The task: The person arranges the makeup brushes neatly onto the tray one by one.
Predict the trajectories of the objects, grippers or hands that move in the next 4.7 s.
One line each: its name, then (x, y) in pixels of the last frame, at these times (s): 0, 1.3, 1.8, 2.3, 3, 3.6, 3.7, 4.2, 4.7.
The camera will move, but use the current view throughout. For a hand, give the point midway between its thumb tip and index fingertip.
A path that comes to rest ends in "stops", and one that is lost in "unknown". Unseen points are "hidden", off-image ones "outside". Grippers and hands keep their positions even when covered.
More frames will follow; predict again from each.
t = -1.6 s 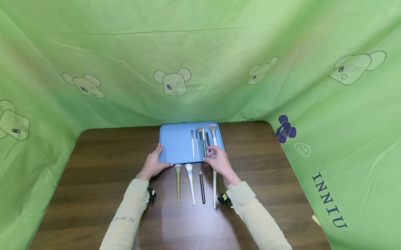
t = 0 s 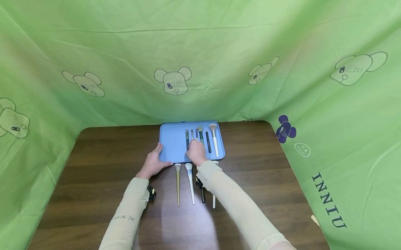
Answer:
white makeup brush with gray bristles: (214, 201) (214, 201) (214, 201) (214, 201) (215, 188) (217, 187) (217, 186) (215, 182) (211, 177)
right hand: (193, 152) (214, 156) (221, 170) (222, 186) (218, 195) (219, 194) (219, 193) (218, 188) (215, 185)

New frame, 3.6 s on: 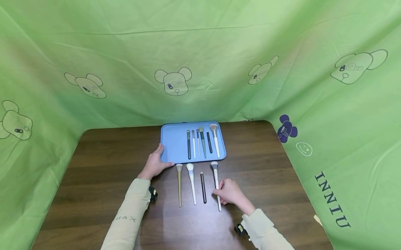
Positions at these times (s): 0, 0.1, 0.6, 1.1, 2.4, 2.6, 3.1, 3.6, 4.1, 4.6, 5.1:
white makeup brush with gray bristles: (217, 185) (217, 185) (215, 181) (212, 177) (197, 153) (195, 148) (186, 143) stops
right hand: (221, 194) (221, 193) (219, 188) (216, 185) (202, 160) (199, 156) (191, 150) (187, 150) (187, 152) (200, 136) (219, 150)

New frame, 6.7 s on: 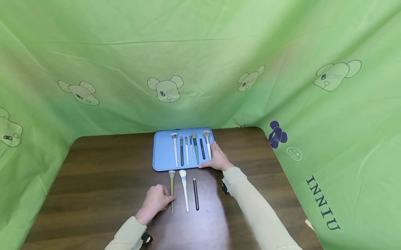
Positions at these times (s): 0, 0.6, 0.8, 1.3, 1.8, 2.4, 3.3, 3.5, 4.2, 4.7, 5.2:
gold makeup brush: (172, 191) (170, 190) (171, 187) (169, 175) (168, 166) (162, 155) (165, 146) (167, 147) stops
left hand: (175, 201) (172, 198) (172, 196) (172, 184) (168, 174) (161, 163) (166, 153) (169, 154) (171, 151) (165, 161) (165, 161)

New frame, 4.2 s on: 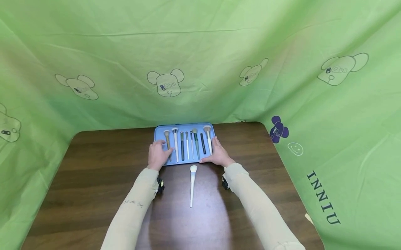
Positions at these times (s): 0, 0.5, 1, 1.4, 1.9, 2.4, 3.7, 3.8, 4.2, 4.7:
slim black makeup brush with pale tip: (209, 194) (209, 194) (209, 194) (275, 197) (274, 199) (269, 194) (247, 168) (245, 166) (237, 163) (230, 163)
left hand: (172, 147) (165, 156) (165, 156) unknown
right hand: (211, 150) (235, 142) (274, 183) (281, 201) (282, 202) (278, 197) (253, 172) (251, 171) (244, 169) (236, 169)

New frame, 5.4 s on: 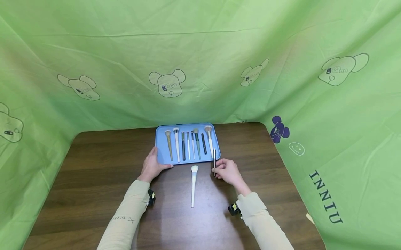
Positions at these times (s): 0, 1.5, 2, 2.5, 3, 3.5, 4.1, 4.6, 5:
slim black makeup brush with pale tip: (214, 162) (178, 151) (169, 149) (165, 148) stops
right hand: (218, 170) (181, 158) (172, 157) (168, 154) (167, 155) (168, 155) (168, 154) (170, 153) (173, 154)

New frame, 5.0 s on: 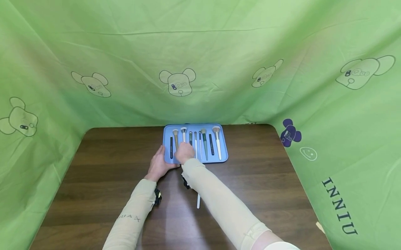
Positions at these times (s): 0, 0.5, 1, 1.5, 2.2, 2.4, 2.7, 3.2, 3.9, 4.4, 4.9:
white makeup brush with white bristles: (199, 201) (199, 201) (199, 201) (199, 201) (199, 201) (199, 201) (199, 201) (199, 201) (199, 185) (201, 184) (201, 180)
right hand: (180, 153) (181, 154) (181, 154) (181, 153) (194, 149) (197, 153) (204, 162) (210, 186) (204, 198) (203, 196) (203, 190)

